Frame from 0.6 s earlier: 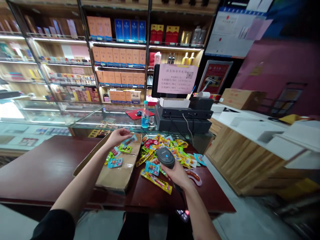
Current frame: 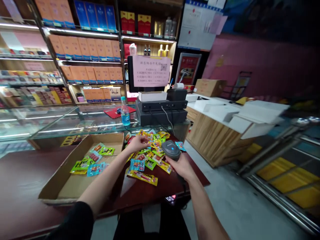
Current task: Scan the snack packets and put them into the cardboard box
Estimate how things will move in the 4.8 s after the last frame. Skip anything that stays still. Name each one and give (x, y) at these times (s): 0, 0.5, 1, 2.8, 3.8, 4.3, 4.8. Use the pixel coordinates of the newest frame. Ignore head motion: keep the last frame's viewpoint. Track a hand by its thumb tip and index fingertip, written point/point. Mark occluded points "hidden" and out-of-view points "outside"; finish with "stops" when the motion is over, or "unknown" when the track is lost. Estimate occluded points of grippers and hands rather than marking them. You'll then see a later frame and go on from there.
gray handheld barcode scanner: (171, 150) (174, 152) hidden (151, 155) (180, 154) (181, 156) (175, 154)
light blue snack packet: (108, 156) (108, 170) stops
small clear packet of orange sausages: hidden hidden (152, 150) (93, 155) (99, 157) stops
left hand: (150, 145)/(148, 142) (159, 150)/(158, 144) (155, 154)/(151, 147) (104, 141)/(102, 141) (155, 147)/(159, 143) (154, 150)/(155, 146) (148, 145)/(151, 141)
right hand: (165, 157)/(165, 156) (169, 158)/(170, 162) unknown

